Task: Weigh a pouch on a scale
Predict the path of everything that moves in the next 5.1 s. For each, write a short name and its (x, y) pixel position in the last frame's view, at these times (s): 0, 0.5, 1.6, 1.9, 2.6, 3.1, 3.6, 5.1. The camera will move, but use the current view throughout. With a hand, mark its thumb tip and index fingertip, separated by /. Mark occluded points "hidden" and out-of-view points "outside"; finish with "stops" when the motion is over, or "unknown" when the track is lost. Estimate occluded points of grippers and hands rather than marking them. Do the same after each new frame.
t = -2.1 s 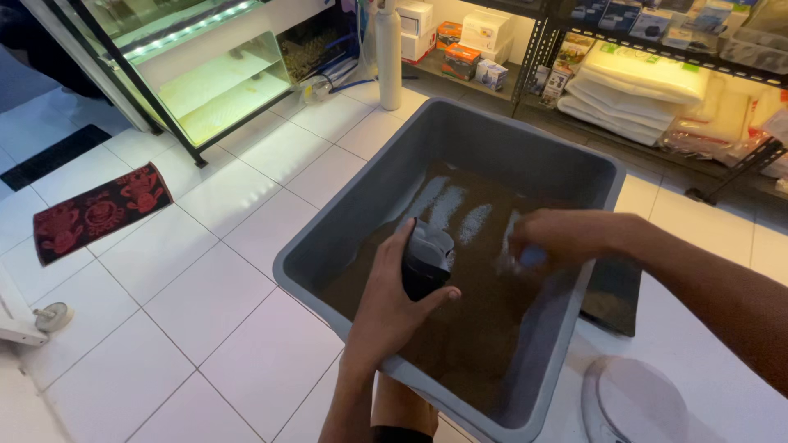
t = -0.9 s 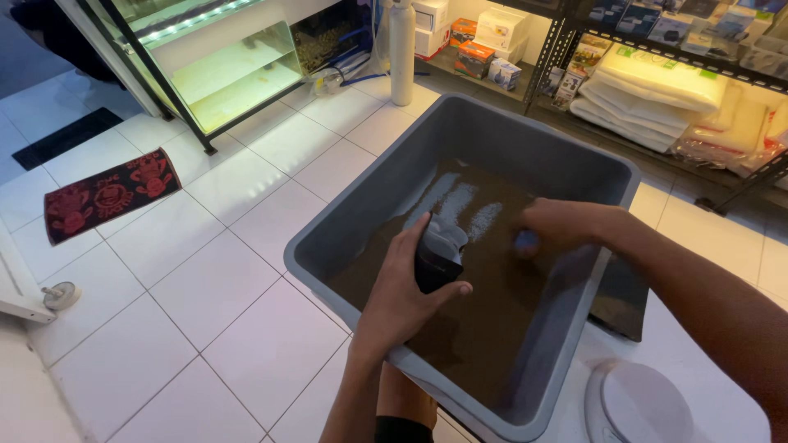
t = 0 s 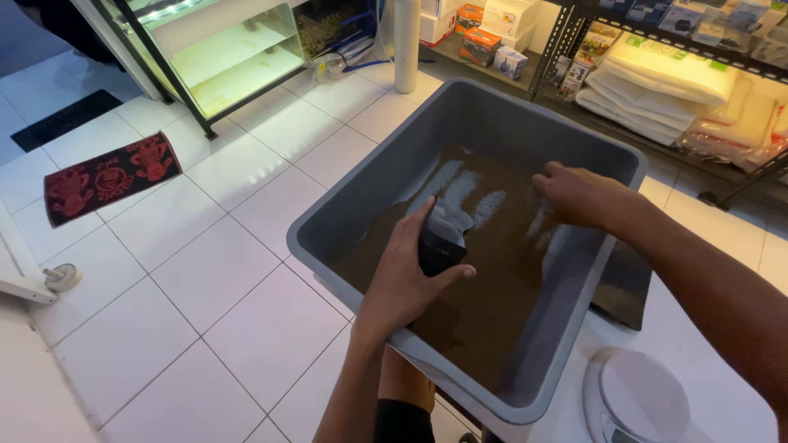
black stand-up pouch: (442, 239) (441, 239) (396, 224) (393, 223) (399, 225) (398, 225) (417, 233) (458, 265)
clear bottle scoop with blue cap: (519, 233) (515, 234) (451, 294) (456, 295) (467, 297) (470, 275) (473, 254) (500, 229)
left hand: (478, 270)/(429, 196) (476, 267)/(428, 195) (432, 225)/(358, 176) (430, 230)/(356, 179) (435, 232)/(368, 180) (435, 230)/(363, 179) (455, 242)/(395, 180) (484, 294)/(464, 214)
right hand: (551, 214)/(537, 187) (538, 246)/(526, 226) (466, 309)/(447, 294) (436, 226)/(412, 208) (482, 303)/(464, 291) (416, 257)/(413, 247) (505, 259)/(485, 248) (547, 248)/(515, 224)

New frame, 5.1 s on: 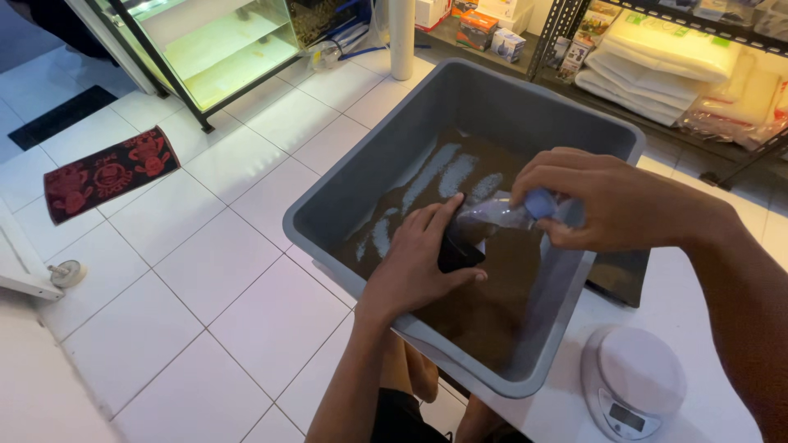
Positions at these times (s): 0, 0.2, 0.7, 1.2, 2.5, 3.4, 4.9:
black stand-up pouch: (457, 249) (460, 238) (454, 229) (453, 234) (444, 225) (455, 237) (453, 237)
clear bottle scoop with blue cap: (499, 212) (515, 199) (495, 281) (553, 240) (496, 267) (520, 191) (523, 189)
left hand: (483, 277)/(462, 197) (482, 272)/(458, 195) (473, 263)/(445, 183) (476, 266)/(450, 205) (471, 254)/(438, 192) (476, 270)/(452, 205) (478, 267)/(453, 206)
right hand: (545, 229)/(513, 206) (562, 204)/(535, 179) (497, 291)/(492, 283) (570, 227)/(544, 225) (496, 271)/(489, 271) (569, 186)/(540, 168) (571, 188)/(542, 167)

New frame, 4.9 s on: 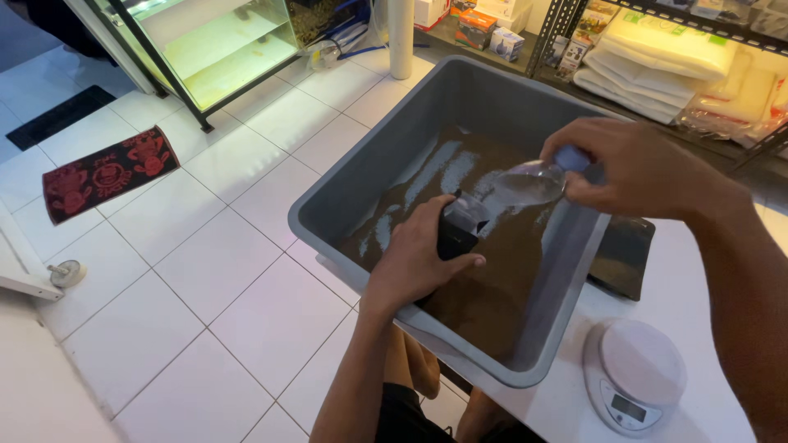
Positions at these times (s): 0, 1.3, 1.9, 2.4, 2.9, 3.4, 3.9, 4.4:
clear bottle scoop with blue cap: (527, 183) (502, 201) (486, 281) (557, 181) (501, 185) (487, 293) (540, 211) (503, 196)
right hand: (574, 182)/(546, 161) (551, 206)/(518, 185) (486, 294)/(492, 283) (590, 169)/(568, 163) (544, 187)/(515, 164) (480, 298)/(483, 295) (565, 202)/(545, 197) (552, 199)/(520, 183)

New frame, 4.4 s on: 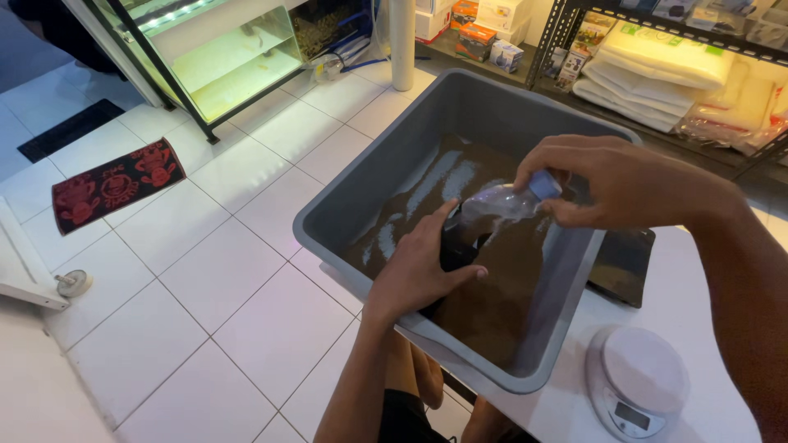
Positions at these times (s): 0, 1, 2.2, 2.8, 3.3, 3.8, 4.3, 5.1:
clear bottle scoop with blue cap: (502, 204) (540, 243) (484, 297) (521, 194) (519, 228) (502, 277) (520, 200) (491, 293)
left hand: (485, 272)/(459, 202) (485, 268)/(457, 200) (481, 263)/(441, 191) (487, 276)/(461, 203) (484, 268)/(457, 200) (483, 269)/(451, 194) (486, 274)/(460, 202) (483, 265)/(450, 194)
right hand: (549, 207)/(518, 191) (554, 225)/(531, 226) (476, 305)/(486, 306) (566, 178)/(540, 165) (539, 229)/(520, 217) (498, 277)/(504, 283) (559, 190)/(534, 173) (490, 305)/(505, 304)

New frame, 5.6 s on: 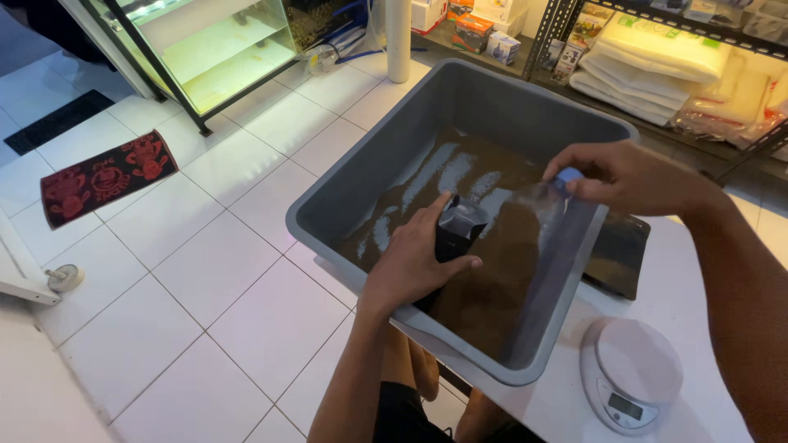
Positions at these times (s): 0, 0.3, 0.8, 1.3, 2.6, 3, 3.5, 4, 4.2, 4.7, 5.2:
black stand-up pouch: (456, 234) (456, 239) (442, 224) (440, 224) (448, 229) (449, 227) (454, 236) (446, 223) (457, 223) (524, 207) (711, 297)
clear bottle scoop with blue cap: (540, 203) (500, 198) (487, 217) (513, 258) (482, 279) (537, 238) (494, 199) (467, 279) stops
left hand: (479, 262)/(451, 193) (480, 265)/(454, 197) (466, 239)/(429, 179) (470, 238)/(425, 181) (473, 248)/(436, 182) (474, 247)/(438, 184) (478, 257)/(453, 192) (478, 229)/(428, 169) (491, 226)/(435, 170) (480, 225)/(460, 166) (644, 294)/(658, 290)
right hand: (568, 185)/(547, 181) (541, 187)/(515, 172) (508, 224)/(494, 205) (503, 245)/(501, 252) (476, 283)/(473, 277) (547, 220)/(526, 222) (544, 194)/(515, 176) (476, 270)/(485, 247) (455, 270)/(474, 264) (560, 233)/(553, 197) (706, 351)/(727, 320)

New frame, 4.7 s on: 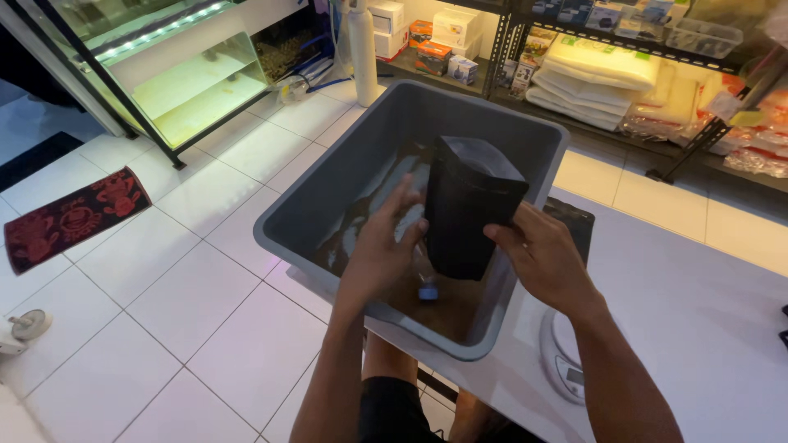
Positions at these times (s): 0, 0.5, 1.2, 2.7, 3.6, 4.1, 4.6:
black stand-up pouch: (470, 207) (629, 269) outside (630, 319) (613, 318) (614, 318) (599, 305)
left hand: (427, 222)/(407, 172) (569, 269)/(580, 265) (688, 435)/(701, 432) (580, 325)/(591, 319) (561, 320)/(563, 298) (581, 325)/(584, 308) (574, 322)/(570, 334)
right hand: (500, 225)/(492, 195) (630, 317)/(644, 288) outside (647, 362)/(649, 355) (656, 355)/(655, 337) (642, 352)/(644, 341) (597, 391)/(667, 343)

